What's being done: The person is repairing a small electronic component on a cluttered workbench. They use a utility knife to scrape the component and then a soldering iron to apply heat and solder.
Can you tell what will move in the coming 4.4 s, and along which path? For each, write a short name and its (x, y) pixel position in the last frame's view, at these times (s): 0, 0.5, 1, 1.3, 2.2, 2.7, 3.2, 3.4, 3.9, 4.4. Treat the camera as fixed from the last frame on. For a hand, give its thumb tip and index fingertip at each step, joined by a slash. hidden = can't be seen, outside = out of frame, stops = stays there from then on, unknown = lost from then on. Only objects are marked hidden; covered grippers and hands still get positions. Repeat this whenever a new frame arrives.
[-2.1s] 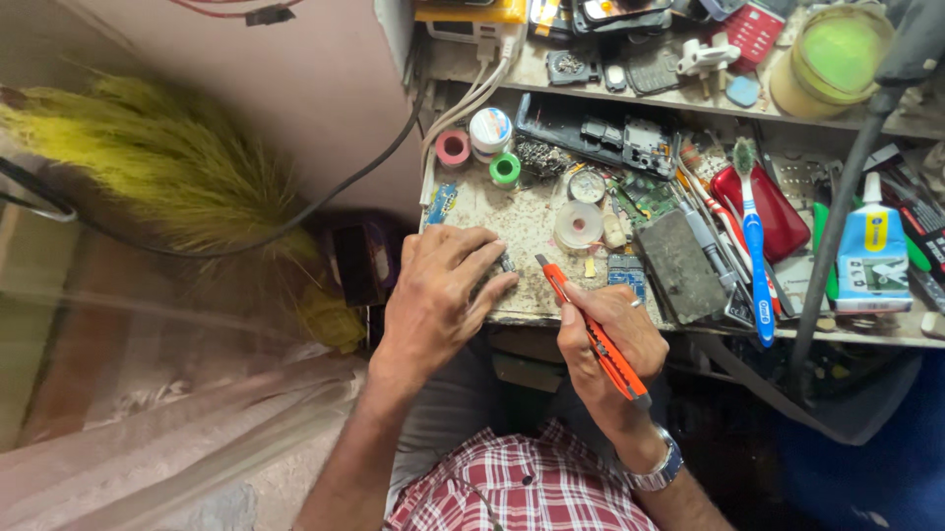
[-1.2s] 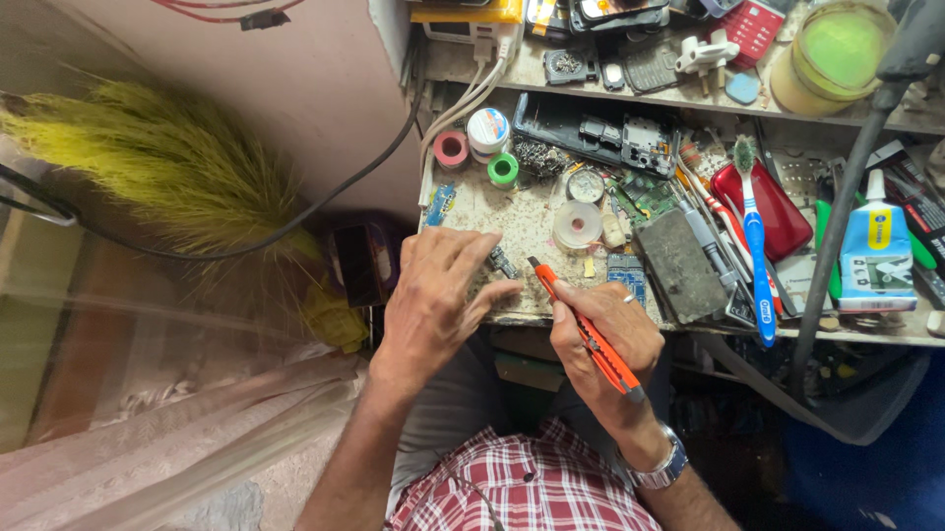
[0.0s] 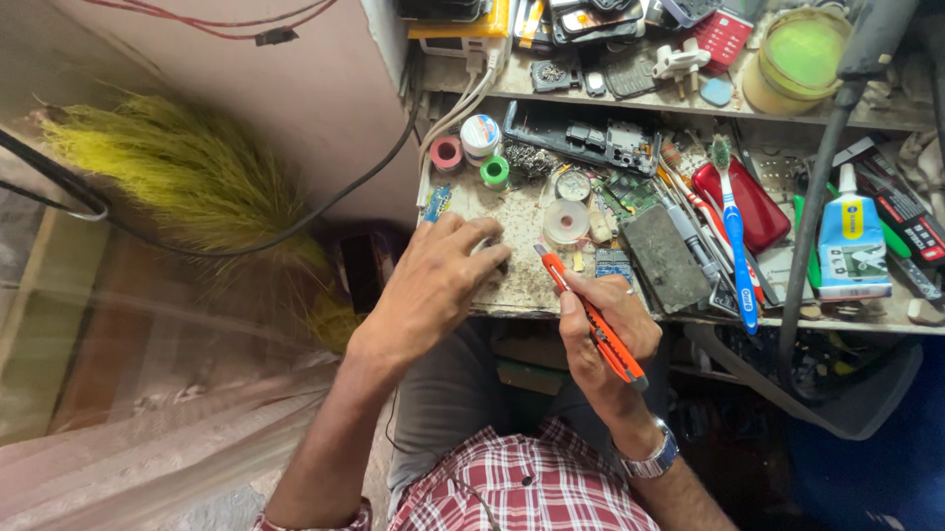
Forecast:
orange utility knife: (594, 319) (597, 318) (597, 317) (594, 317) (587, 318) (581, 312) (637, 299) (664, 300) (669, 247) (657, 228)
small dark circuit board with connector: (499, 265) (492, 254) (496, 251) (497, 249) (493, 248) (493, 248) (493, 248) (493, 248) (493, 248) hidden
left hand: (494, 281)/(504, 249) (474, 266)/(466, 259) (488, 279)/(490, 248) (491, 278)/(490, 249) (486, 273)/(475, 256) (479, 270)/(466, 260) (469, 264)/(461, 251) (464, 254)/(447, 271) (476, 229)/(479, 201) (498, 221)/(508, 194)
right hand: (570, 292)/(569, 273) (571, 291)/(572, 271) (579, 295)/(575, 273) (578, 298)/(593, 285) (569, 300)/(584, 287) (562, 297)/(574, 284) (623, 291)/(624, 268) (651, 286)/(652, 265) (656, 235)/(661, 218) (638, 216)/(647, 200)

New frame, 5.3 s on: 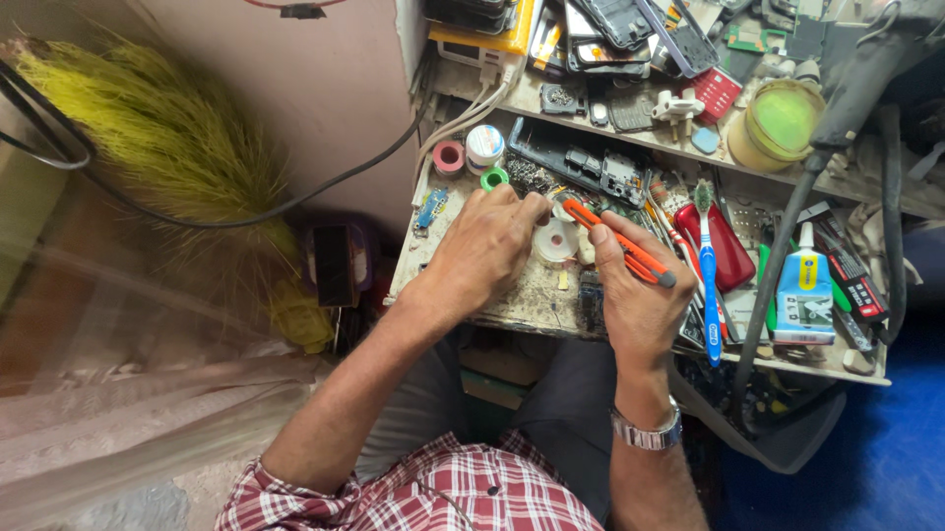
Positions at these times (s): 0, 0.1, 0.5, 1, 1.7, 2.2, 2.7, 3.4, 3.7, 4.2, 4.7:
orange utility knife: (616, 239) (622, 240) (613, 239) (626, 245) (535, 348) (524, 350) (523, 351) (532, 349) (527, 350) (675, 346) (636, 244)
small dark circuit board with connector: hidden hidden hidden hidden (480, 263) (481, 258) (481, 257) (481, 257) (481, 256) (485, 263) (498, 281)
left hand: (528, 233)/(543, 210) (526, 234)/(543, 209) (526, 237)/(542, 212) (513, 244)/(532, 209) (463, 289)/(476, 259) (473, 281)/(476, 256) (471, 278)/(475, 254) (471, 276)/(475, 253) (471, 277)/(475, 254) (476, 277)/(478, 256) (369, 292)/(354, 267)
right hand: (601, 229)/(611, 214) (606, 228)/(614, 214) (599, 230)/(610, 216) (611, 237)/(618, 223) (516, 342)/(521, 323) (515, 351)/(509, 330) (514, 348)/(508, 327) (515, 345)/(515, 325) (513, 348)/(511, 327) (653, 347)/(654, 332) (636, 276)/(666, 261)

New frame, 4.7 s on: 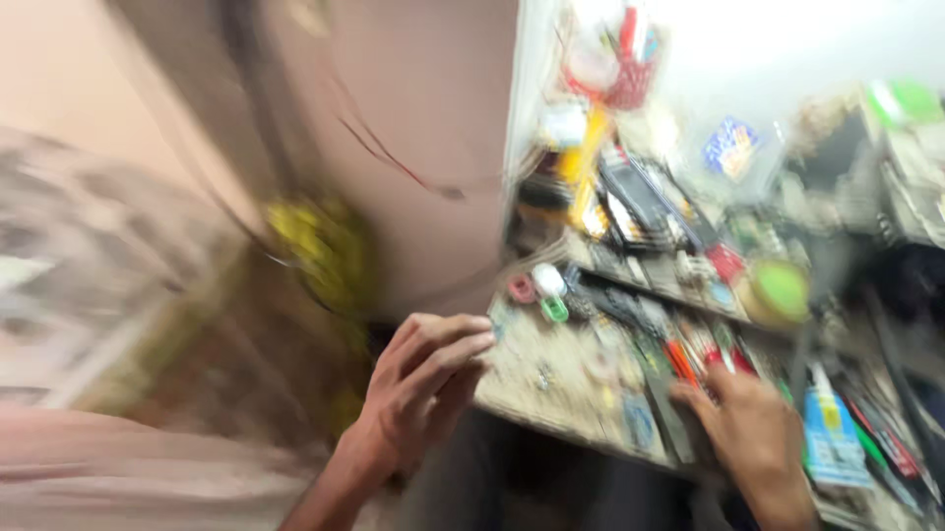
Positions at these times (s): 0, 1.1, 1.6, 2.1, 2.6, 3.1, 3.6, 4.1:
orange utility knife: (684, 366) hidden (713, 403) stops
blue-handled soldering iron: hidden hidden hidden outside (851, 520) (778, 451) (863, 484) (756, 526)
left hand: (484, 356)/(486, 335) outside (477, 232)/(451, 178) outside/(657, 507) outside/(693, 522) (669, 438)/(672, 427) (684, 421)/(717, 392) (530, 344)/(532, 333)
right hand: (683, 393)/(712, 385) (753, 314)/(765, 310) (718, 486)/(730, 467) outside (784, 508)/(804, 509) (749, 472)/(755, 455) (796, 485)/(804, 492) outside/(754, 511)

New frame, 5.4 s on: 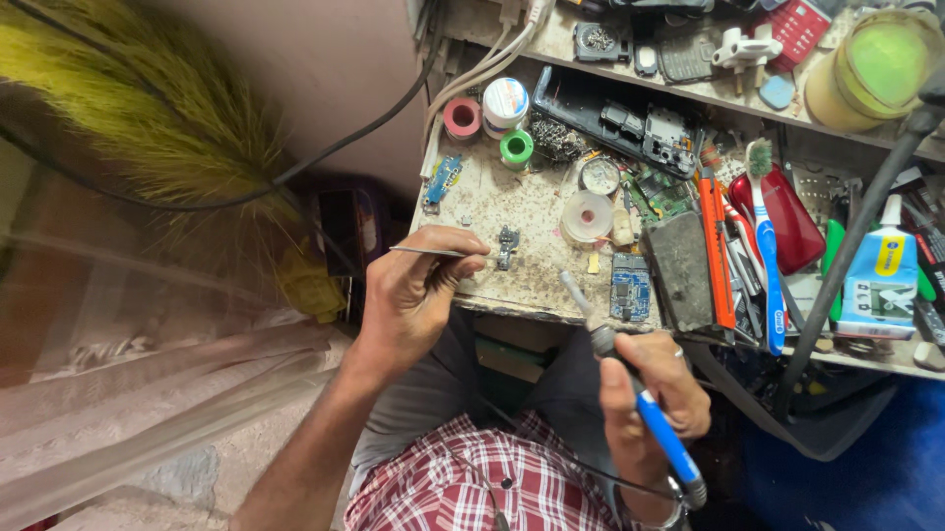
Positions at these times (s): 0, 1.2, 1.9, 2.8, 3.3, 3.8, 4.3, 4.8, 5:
blue-handled soldering iron: (632, 386) (642, 388) (643, 391) (644, 391) (599, 363) (596, 362) stops
right hand: (608, 361)/(624, 340) (628, 357)/(631, 344) (627, 357)/(632, 346) (629, 358)/(632, 346) (580, 333)/(585, 320) (575, 332)/(579, 320) stops

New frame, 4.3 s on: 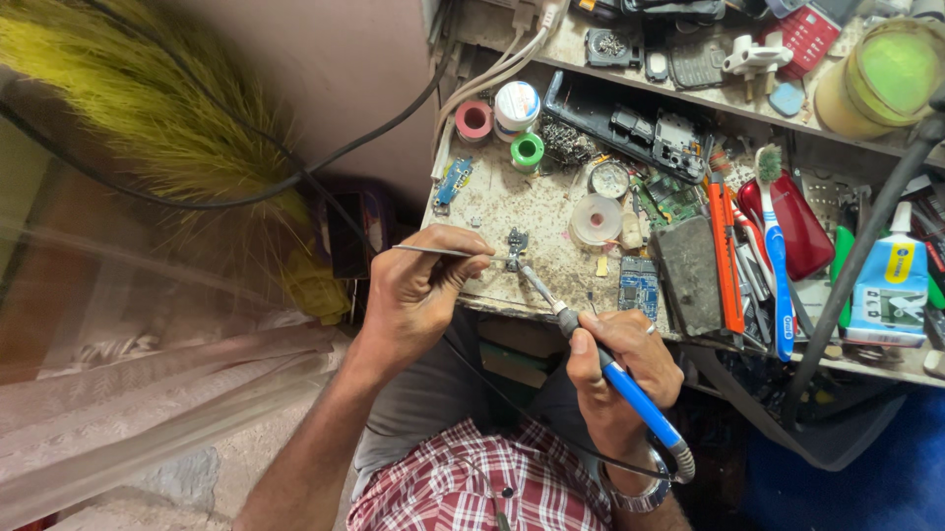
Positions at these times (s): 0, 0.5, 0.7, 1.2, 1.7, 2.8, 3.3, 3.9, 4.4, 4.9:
blue-handled soldering iron: (602, 358) (601, 359) (601, 359) (599, 359) (602, 361) (616, 354) (618, 351) stops
right hand: (580, 329)/(587, 318) (578, 330)/(586, 319) (579, 330)/(586, 321) (576, 331)/(584, 319) (580, 333)/(587, 321) (590, 324)/(594, 310) (592, 322)/(594, 309) (594, 325)/(602, 307) stops

